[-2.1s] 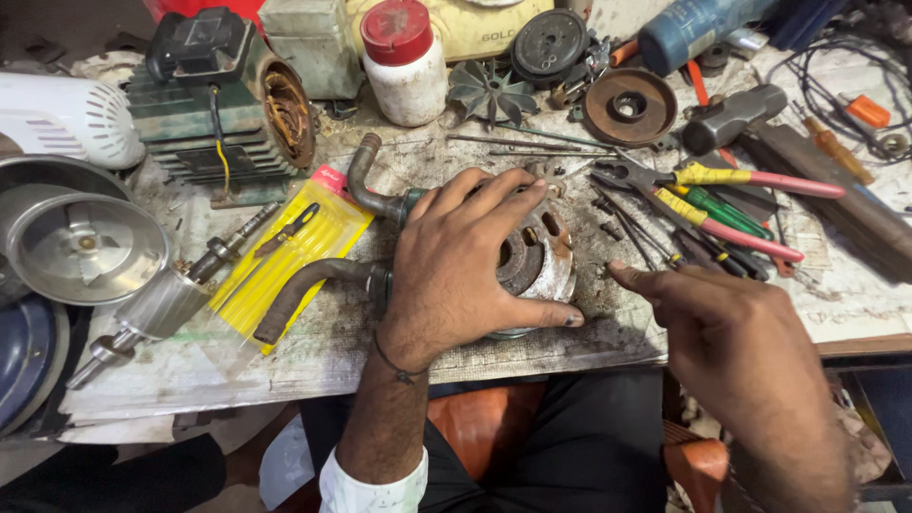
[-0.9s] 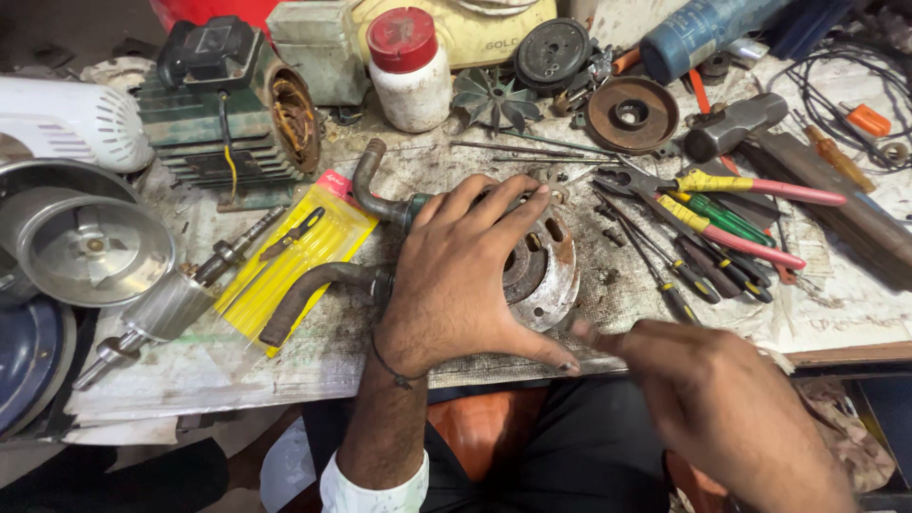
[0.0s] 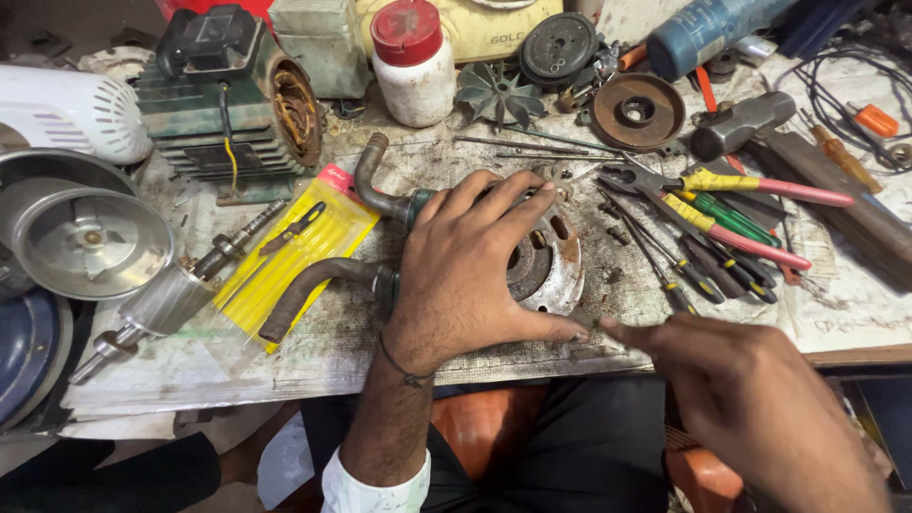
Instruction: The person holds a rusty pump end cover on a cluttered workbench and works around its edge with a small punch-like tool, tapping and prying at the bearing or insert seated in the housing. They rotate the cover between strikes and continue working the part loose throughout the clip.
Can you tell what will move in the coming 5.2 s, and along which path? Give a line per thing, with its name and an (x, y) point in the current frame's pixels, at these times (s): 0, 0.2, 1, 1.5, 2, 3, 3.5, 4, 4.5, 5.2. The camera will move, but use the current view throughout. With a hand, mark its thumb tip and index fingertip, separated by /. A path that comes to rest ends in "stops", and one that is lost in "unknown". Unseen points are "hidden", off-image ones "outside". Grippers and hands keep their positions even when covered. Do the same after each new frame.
thin metal scraper tool: (590, 322) (583, 326) (577, 323) (588, 304) (585, 289) (586, 303) (586, 291) (601, 275) (583, 283) (587, 275)
right hand: (673, 370)/(619, 322) (668, 378)/(615, 335) (657, 365)/(611, 326) (665, 354)/(616, 314) (664, 348)/(617, 309) (659, 347)/(613, 307) (661, 337)/(615, 297) (672, 331)/(621, 284) (657, 332)/(604, 288) (657, 329)/(611, 292)

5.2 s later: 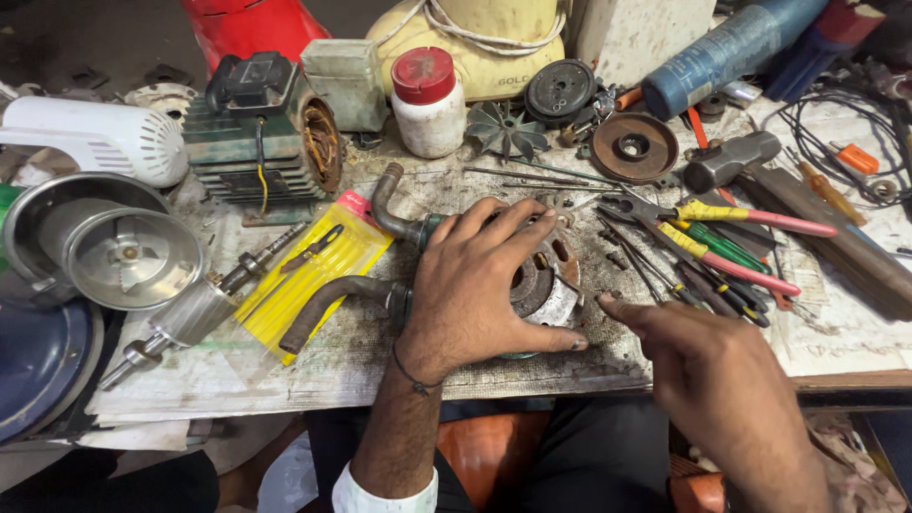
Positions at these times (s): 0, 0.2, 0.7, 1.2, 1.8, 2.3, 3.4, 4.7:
thin metal scraper tool: (587, 295) (585, 293) (578, 316) (583, 299) (578, 287) (578, 283) (575, 269) (583, 308)
left hand: (575, 347)/(547, 220) (575, 348)/(549, 222) (572, 345)/(546, 216) (555, 296)/(547, 212) (549, 279)/(573, 225) (567, 273)/(577, 242) (563, 269)/(575, 242) (570, 333)/(574, 244)
right hand: (653, 347)/(610, 311) (659, 351)/(606, 308) (636, 354)/(591, 311) (614, 333)/(595, 292) (611, 316)/(591, 292) (623, 317)/(589, 292) (623, 304)/(587, 282) (661, 373)/(600, 313)

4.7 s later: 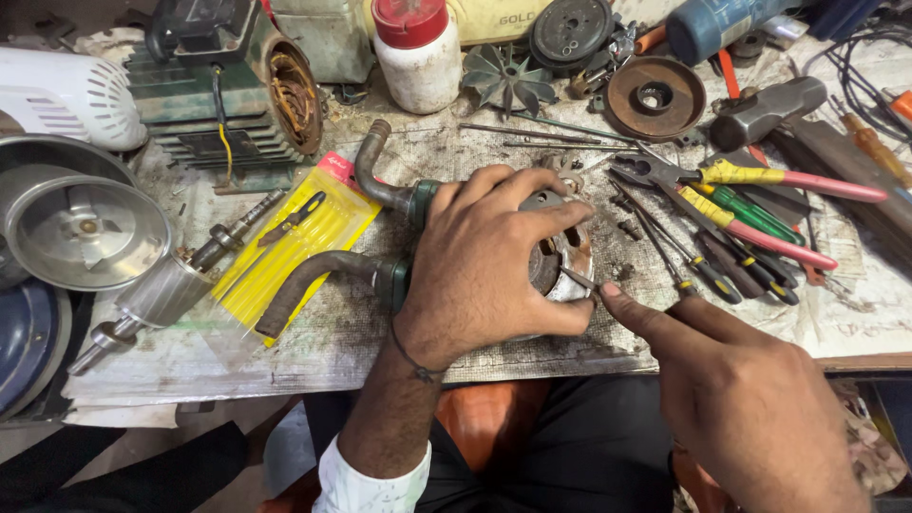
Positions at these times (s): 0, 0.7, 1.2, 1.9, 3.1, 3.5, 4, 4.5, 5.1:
thin metal scraper tool: (591, 285) (595, 269) (600, 268) (595, 267) (590, 262) (595, 274) (589, 254) (595, 279) (575, 246)
left hand: (577, 318)/(584, 216) (576, 260)/(581, 197) (579, 309)/(575, 200) (579, 308)/(577, 200) (576, 302)/(570, 195) (577, 303)/(572, 197) (577, 304)/(573, 193) (578, 306)/(570, 198) (571, 309)/(569, 189)
right hand: (676, 357)/(611, 291) (673, 336)/(614, 282) (666, 334)/(610, 272) (668, 337)/(617, 284) (662, 336)/(612, 282) (656, 327)/(609, 266) (657, 326)/(610, 270) (661, 333)/(610, 277) (646, 311)/(588, 262)

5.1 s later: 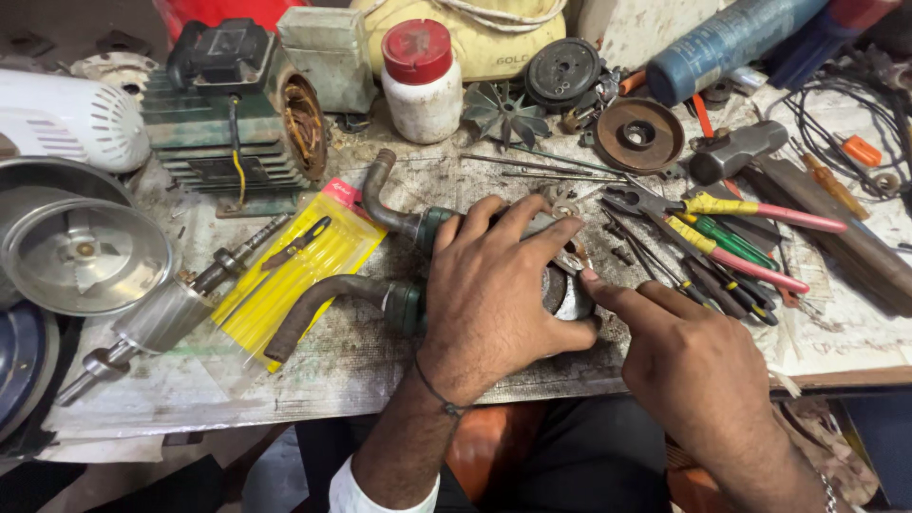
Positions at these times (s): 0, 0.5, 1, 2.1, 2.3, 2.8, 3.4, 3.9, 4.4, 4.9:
thin metal scraper tool: (577, 271) (574, 259) (565, 275) (561, 288) (567, 273) (565, 250) (567, 300) (569, 297) (568, 278) (572, 297)
left hand: (578, 330)/(574, 219) (584, 328)/(526, 152) (581, 329)/(527, 155) (566, 343)/(532, 174) (576, 342)/(527, 170) stops
right hand: (645, 332)/(590, 285) (642, 316)/(591, 272) (631, 333)/(578, 284) (630, 342)/(575, 294) (635, 332)/(577, 284) (632, 305)/(575, 258) (635, 351)/(576, 303) (638, 347)/(582, 298) (639, 341)/(582, 286) (642, 353)/(587, 304)

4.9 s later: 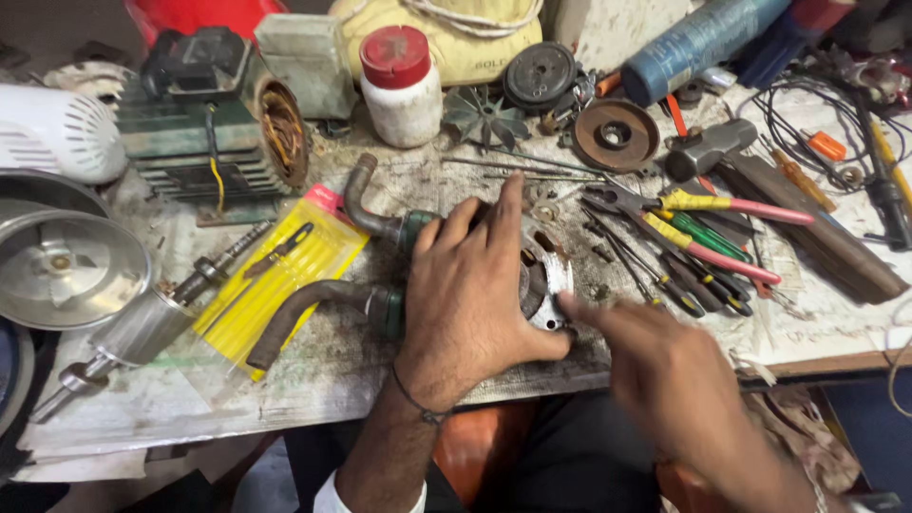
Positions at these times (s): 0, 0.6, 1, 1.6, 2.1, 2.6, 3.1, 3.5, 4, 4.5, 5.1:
thin metal scraper tool: (554, 295) (547, 263) (546, 305) (550, 280) (631, 231) (634, 248) (622, 250) (603, 258) (591, 270) (592, 275) (635, 256)
left hand: (555, 336)/(506, 167) (546, 346)/(517, 171) (548, 351)/(518, 172) (547, 356)/(514, 178) (554, 360)/(510, 170) (557, 361)/(522, 183) (556, 355)/(529, 183) (554, 356)/(533, 181) (556, 353)/(540, 180) stops
right hand: (624, 347)/(568, 301) (608, 338)/(555, 289) (615, 336)/(555, 286) (619, 326)/(562, 281) (657, 279)/(646, 236) (646, 283)/(652, 249) (651, 287)/(640, 255) (649, 294)/(629, 259) (624, 308)/(610, 272) (621, 307)/(613, 277) (653, 281)/(656, 263)

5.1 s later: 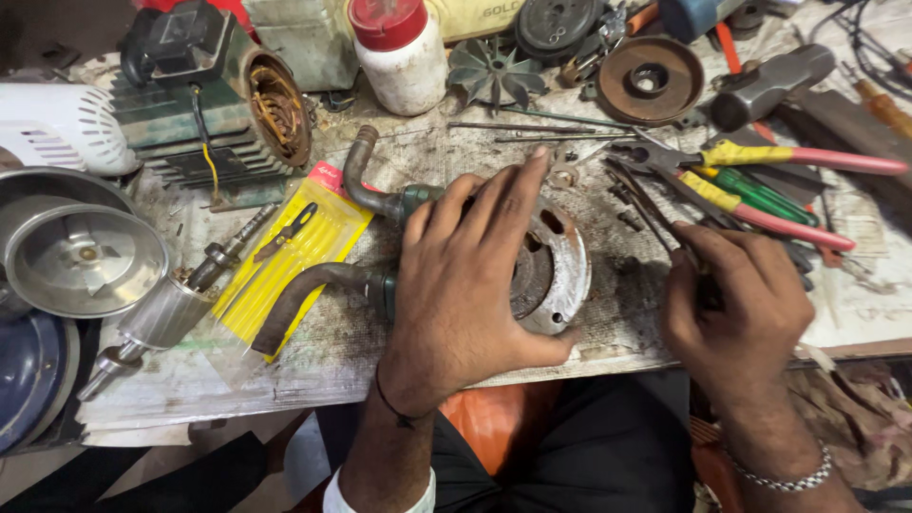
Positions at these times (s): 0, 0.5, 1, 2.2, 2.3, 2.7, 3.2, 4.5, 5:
thin metal scraper tool: (663, 225) (668, 226) (678, 216) (664, 216) (664, 215) (662, 216) (637, 230) (570, 264) (564, 260)
left hand: (565, 339)/(534, 142) (566, 335)/(533, 151) (566, 337)/(533, 147) (512, 261)/(409, 162) (541, 285)/(420, 171) (520, 246)/(423, 147) (584, 317)/(490, 132) (569, 313)/(520, 173) (563, 312)/(526, 183)
right hand: (684, 254)/(687, 232) (685, 254)/(693, 236) (695, 254)/(701, 233) (690, 250)/(688, 229) (693, 252)/(690, 230) (687, 251)/(688, 232) (672, 258)/(669, 238) (645, 330)/(599, 286) (655, 335)/(590, 270)

